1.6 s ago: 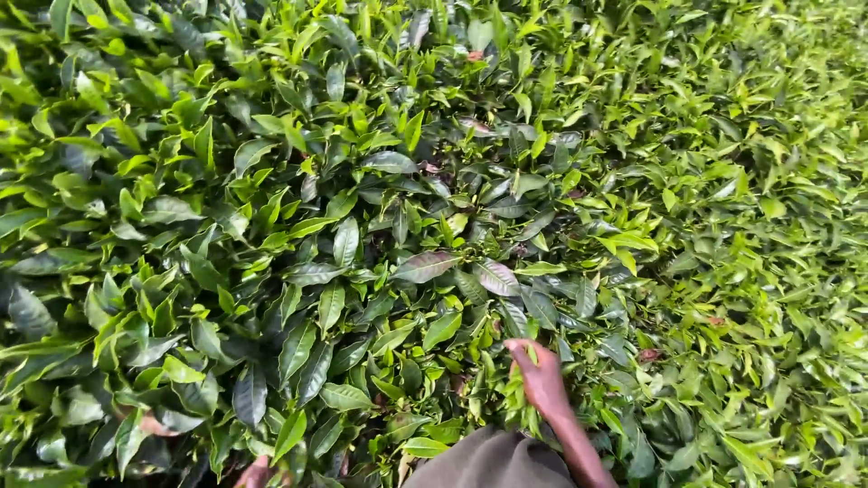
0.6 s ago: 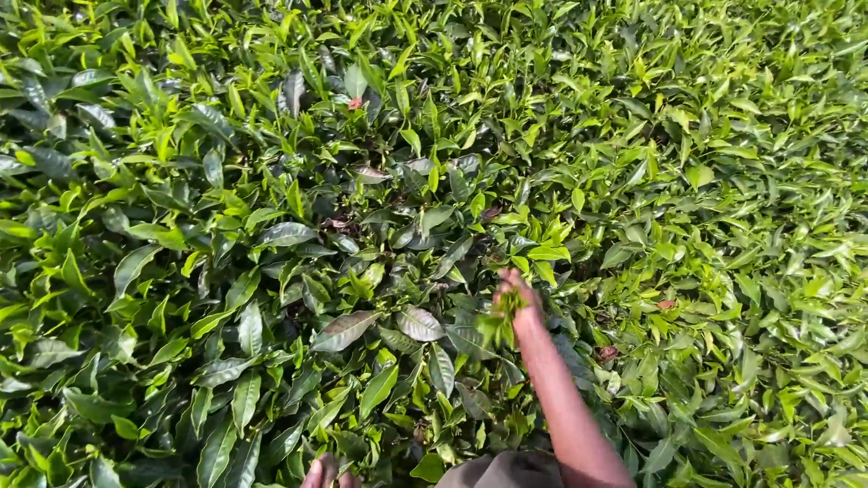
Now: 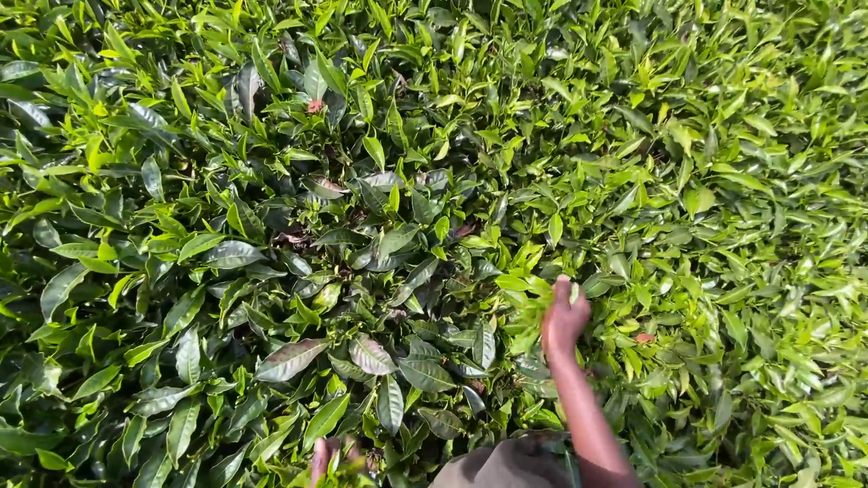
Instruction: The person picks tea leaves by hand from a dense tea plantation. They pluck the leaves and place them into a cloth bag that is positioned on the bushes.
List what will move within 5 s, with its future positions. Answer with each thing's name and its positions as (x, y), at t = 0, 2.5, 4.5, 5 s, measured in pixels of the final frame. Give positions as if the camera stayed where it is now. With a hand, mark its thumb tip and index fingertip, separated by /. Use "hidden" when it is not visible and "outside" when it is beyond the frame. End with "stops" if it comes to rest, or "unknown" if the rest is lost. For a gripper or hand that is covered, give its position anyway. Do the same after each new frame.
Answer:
bunch of plucked tea leaves: (529, 320) (599, 307) (629, 300) (649, 374)
bunch of plucked tea leaves: (349, 473) (381, 446) hidden hidden
left hand: (321, 434)/(361, 452) (366, 418)/(373, 407) unknown
right hand: (566, 279)/(571, 278) (624, 283)/(622, 290) (636, 243)/(653, 256) (652, 337)/(635, 325)

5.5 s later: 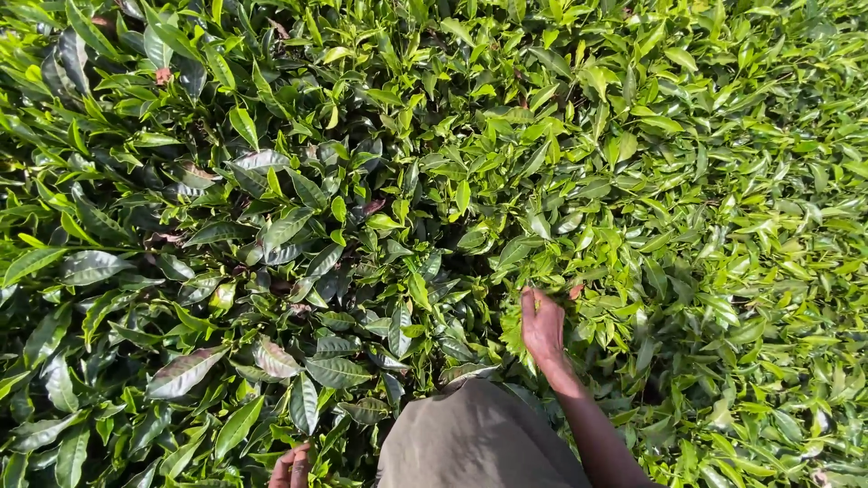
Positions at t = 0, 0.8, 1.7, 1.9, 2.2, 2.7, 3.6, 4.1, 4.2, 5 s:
bunch of plucked tea leaves: (518, 329) (513, 314) (529, 300) (529, 309) (539, 301) (549, 312) (545, 337) (532, 324) (532, 323) (495, 337)
bunch of plucked tea leaves: hidden hidden hidden (325, 467) (340, 466) (335, 475) (343, 478) (340, 484) (343, 484) outside
left hand: (302, 453)/(306, 440) (302, 441)/(309, 432) (306, 431)/(309, 425) (302, 436)/(309, 431) (311, 434)/(316, 428) (304, 440)/(312, 433) (311, 436)/(319, 430) (307, 438)/(315, 431) (309, 442)/(317, 433) (305, 447)/(313, 441)
right hand: (527, 292)/(528, 284) (533, 285)/(547, 272) (569, 245)/(551, 258) (534, 278)/(534, 282) (560, 261)/(575, 259) (575, 272)/(569, 271) (538, 267)/(549, 277) (517, 287)/(517, 285) (532, 279)/(529, 282) (481, 296)/(484, 296)

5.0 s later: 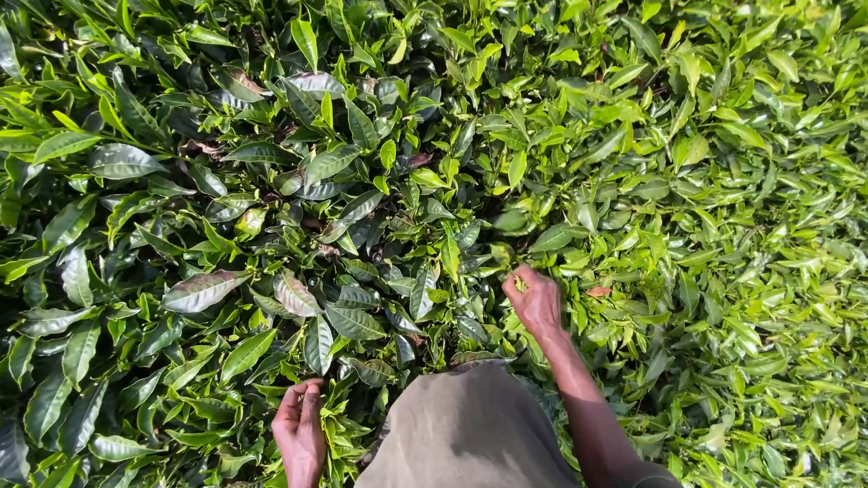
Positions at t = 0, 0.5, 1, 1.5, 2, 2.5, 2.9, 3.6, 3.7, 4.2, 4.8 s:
bunch of plucked tea leaves: (515, 320) (497, 316) (469, 308) (475, 311) (432, 356) outside outside (582, 458) (574, 456) (578, 476) (566, 460)
bunch of plucked tea leaves: (340, 436) (342, 432) (347, 424) (332, 430) (287, 431) (281, 435) (355, 479) (469, 470) (493, 486) (523, 469) (576, 435)
left hand: (313, 388)/(322, 383) (315, 386)/(323, 381) (319, 376)/(329, 370) (307, 385)/(316, 379) (275, 386)/(287, 381) (301, 384)/(312, 383) (398, 434)/(407, 433) (499, 423)/(504, 424) (529, 434)/(533, 435) (552, 423)/(557, 424) (623, 413)/(616, 419)
right hand: (511, 276)/(513, 277) (472, 283)/(481, 264) (455, 262)/(471, 260) (470, 280)/(480, 263) (420, 313)/(432, 291) (462, 441)/(450, 455) outside/(477, 487) (635, 454)/(618, 440) (608, 441)/(611, 433) (609, 476)/(609, 463) (622, 464)/(607, 464)

